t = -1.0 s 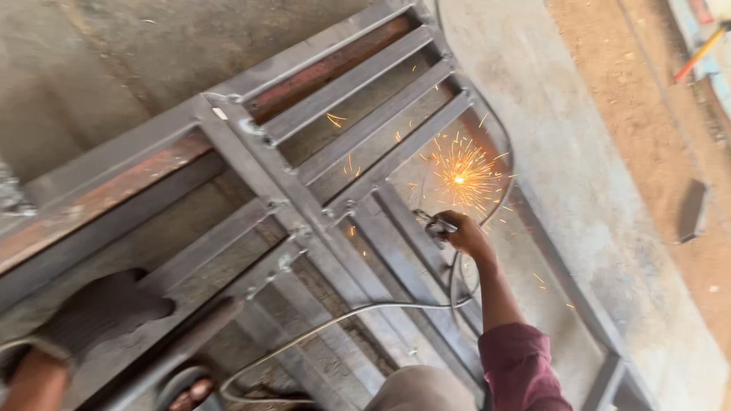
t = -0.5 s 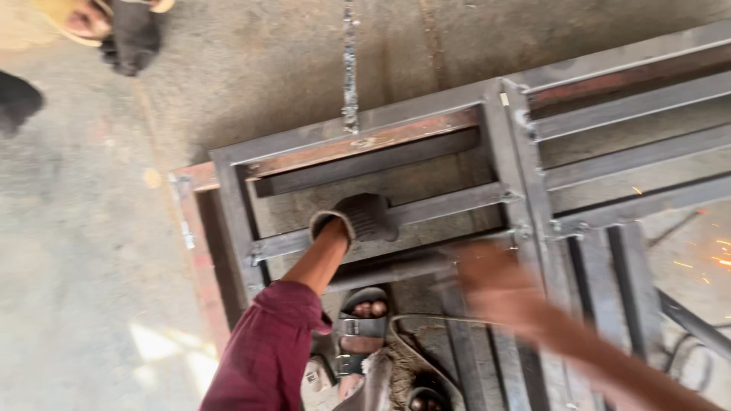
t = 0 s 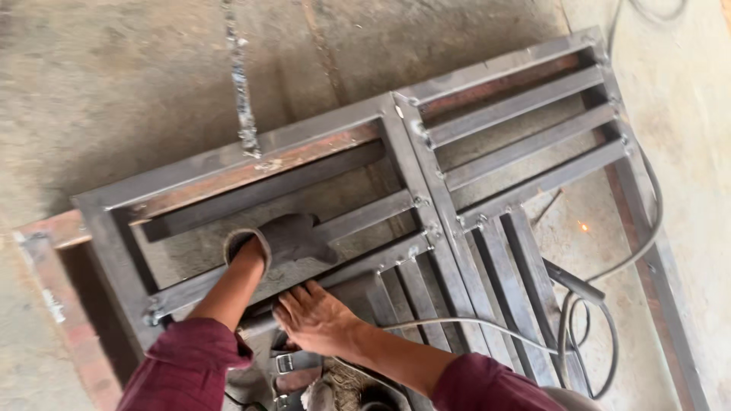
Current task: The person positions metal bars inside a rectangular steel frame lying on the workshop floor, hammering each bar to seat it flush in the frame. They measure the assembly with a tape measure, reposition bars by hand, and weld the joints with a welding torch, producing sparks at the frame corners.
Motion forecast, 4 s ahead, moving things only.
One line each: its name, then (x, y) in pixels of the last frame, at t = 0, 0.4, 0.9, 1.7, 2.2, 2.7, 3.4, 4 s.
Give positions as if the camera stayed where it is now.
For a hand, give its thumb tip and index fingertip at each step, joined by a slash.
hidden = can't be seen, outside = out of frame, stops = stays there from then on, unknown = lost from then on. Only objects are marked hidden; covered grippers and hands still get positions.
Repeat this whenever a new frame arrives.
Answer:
metal-handled hammer: (291, 308) (449, 304) (455, 239) (458, 225) (477, 231) (480, 260) stops
welding electrode holder with cable: (570, 281) (570, 281) (570, 281) (570, 281) (570, 281) (571, 285) (616, 292) (480, 285)
left hand: (334, 259)/(317, 243) (337, 249)/(330, 237) (326, 246)/(315, 231) (329, 244)/(314, 227) (326, 245)/(319, 231) (330, 244)/(318, 235) (331, 240)/(319, 228) (332, 240)/(317, 228)
right hand: (296, 330)/(292, 305) (444, 301)/(452, 310) (454, 234)/(462, 235) (442, 216)/(459, 218) (481, 240)/(502, 234) (574, 299)/(607, 269) (587, 296)/(603, 289) (460, 299)/(468, 284)

